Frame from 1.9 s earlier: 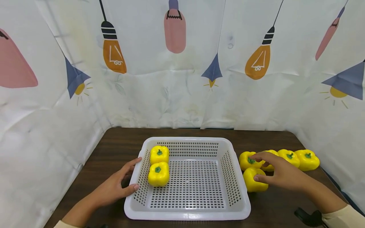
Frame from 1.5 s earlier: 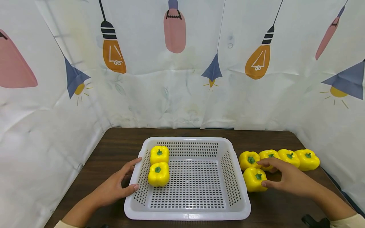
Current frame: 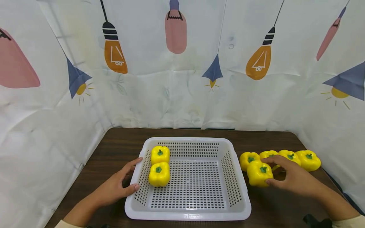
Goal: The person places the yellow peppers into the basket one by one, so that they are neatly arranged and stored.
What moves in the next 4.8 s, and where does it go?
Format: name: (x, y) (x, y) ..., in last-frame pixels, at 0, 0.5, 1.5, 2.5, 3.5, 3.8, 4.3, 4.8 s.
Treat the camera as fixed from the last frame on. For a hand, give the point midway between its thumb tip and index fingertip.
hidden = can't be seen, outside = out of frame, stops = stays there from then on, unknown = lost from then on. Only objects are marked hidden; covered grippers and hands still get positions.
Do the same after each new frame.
yellow bell pepper: (259, 174) (261, 161) (235, 163) (212, 174) (186, 187) (179, 189) (169, 192) (161, 193)
right hand: (260, 174) (261, 161) (235, 162) (211, 176) (182, 188) (175, 191) (164, 193) (156, 195)

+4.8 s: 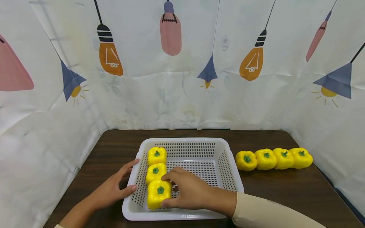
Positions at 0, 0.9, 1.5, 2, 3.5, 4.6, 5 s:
right hand: (154, 196) (148, 198) (147, 200) (147, 200) (200, 182) (254, 153) (267, 150)

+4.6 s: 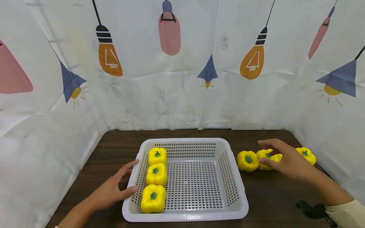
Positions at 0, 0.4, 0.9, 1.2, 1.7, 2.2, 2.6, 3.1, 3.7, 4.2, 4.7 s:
yellow bell pepper: (306, 156) (306, 156) (306, 156) (306, 156) (306, 156) (306, 156) (306, 156) (303, 157) (306, 156) (311, 151) (303, 145)
right hand: (256, 153) (269, 151) (279, 149) (284, 149) (290, 150) (296, 151) (299, 152) (301, 155) (306, 154) (313, 148) (303, 142)

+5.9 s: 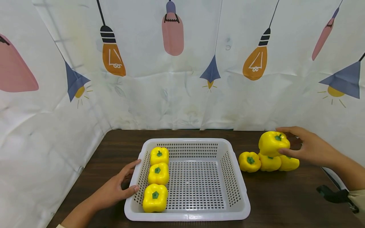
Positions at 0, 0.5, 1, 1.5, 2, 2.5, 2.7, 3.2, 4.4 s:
yellow bell pepper: (274, 144) (261, 143) (250, 143) (239, 144) (228, 143) (217, 142) (212, 142) (203, 144) (187, 152)
right hand: (275, 142) (261, 141) (250, 142) (238, 142) (226, 142) (214, 141) (209, 141) (199, 142) (181, 151)

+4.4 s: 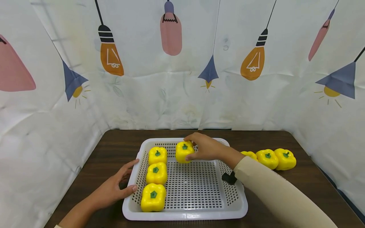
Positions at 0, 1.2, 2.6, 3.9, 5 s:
yellow bell pepper: (185, 152) (177, 157) stops
right hand: (179, 151) (171, 157) (183, 148) (228, 145) (256, 148)

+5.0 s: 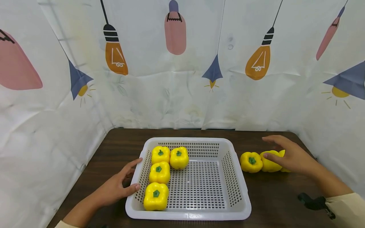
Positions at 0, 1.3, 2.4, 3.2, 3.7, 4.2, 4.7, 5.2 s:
yellow bell pepper: (285, 160) (285, 160) (290, 161) (294, 159) (298, 153) (292, 147) (281, 146) (270, 145)
right hand: (261, 149) (283, 154) (286, 159) (292, 158) (296, 151) (292, 146) (282, 144) (270, 145)

